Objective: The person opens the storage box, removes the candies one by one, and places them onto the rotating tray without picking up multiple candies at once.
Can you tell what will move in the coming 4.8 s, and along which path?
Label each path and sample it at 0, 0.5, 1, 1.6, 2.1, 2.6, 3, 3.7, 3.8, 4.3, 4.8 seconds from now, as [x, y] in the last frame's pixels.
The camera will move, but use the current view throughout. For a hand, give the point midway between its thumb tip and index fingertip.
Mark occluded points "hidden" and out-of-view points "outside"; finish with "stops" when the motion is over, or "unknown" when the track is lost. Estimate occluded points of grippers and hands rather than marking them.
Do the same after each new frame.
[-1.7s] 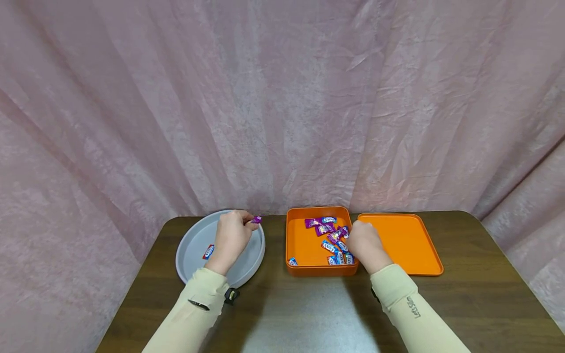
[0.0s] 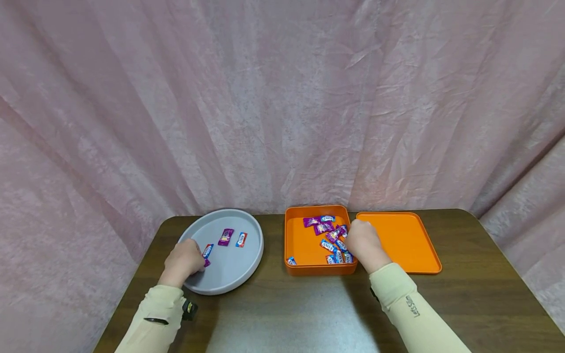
blue and white wrapped candy: [291, 261] [291, 261] [291, 261] hidden hidden hidden hidden hidden hidden [291, 215] [259, 210]
left hand: [199, 264] [203, 254] [246, 221] [308, 241] [305, 254] [303, 249] [304, 249] [304, 242] [304, 240] [287, 217] [257, 211]

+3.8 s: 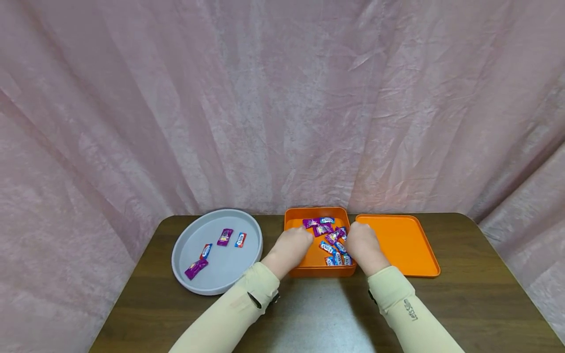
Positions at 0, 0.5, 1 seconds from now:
blue and white wrapped candy: hidden [291, 215] [259, 209]
left hand: [303, 241] [287, 217] [257, 211]

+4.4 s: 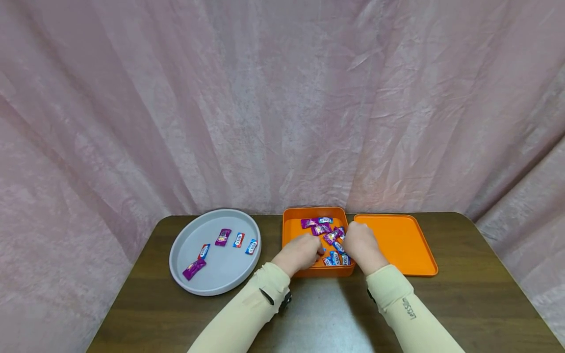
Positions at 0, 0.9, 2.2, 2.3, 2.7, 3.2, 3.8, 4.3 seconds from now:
blue and white wrapped candy: [320, 251] hidden [262, 214] [251, 216] [226, 232] [221, 261] [216, 267] hidden
left hand: [320, 255] [303, 247] [260, 216] [250, 216] [225, 232] [221, 253] [220, 258] [240, 221]

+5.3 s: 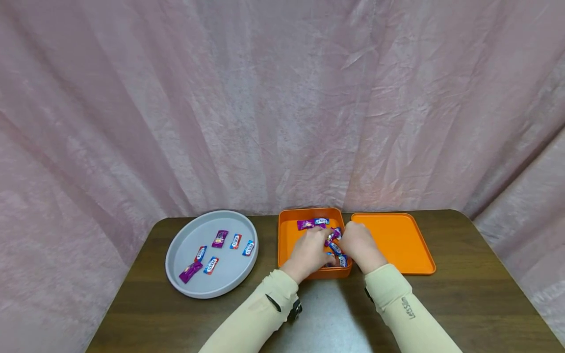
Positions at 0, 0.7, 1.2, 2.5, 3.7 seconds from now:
blue and white wrapped candy: hidden hidden [324, 264] [318, 249] [279, 217]
left hand: [333, 245] [323, 252] [315, 256] [316, 250] [276, 216]

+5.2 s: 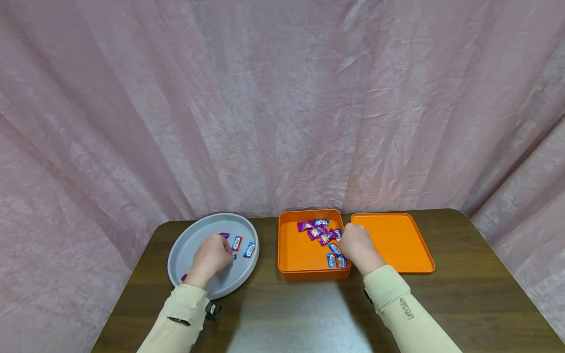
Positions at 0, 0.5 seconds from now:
left hand: [227, 257] [237, 230]

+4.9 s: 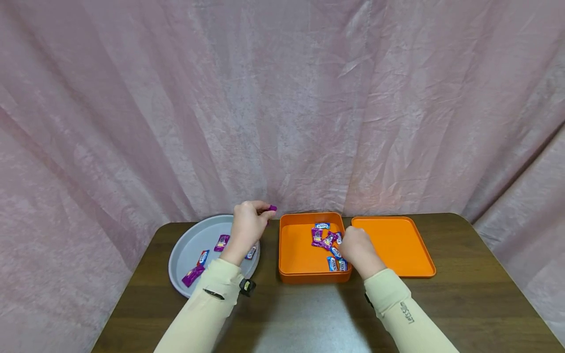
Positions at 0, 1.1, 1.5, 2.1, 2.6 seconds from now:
purple wrapped candy: [272, 208] [225, 238] [227, 244] [231, 253] [225, 255]
left hand: [272, 210] [226, 242] [226, 247] [231, 234] [285, 219]

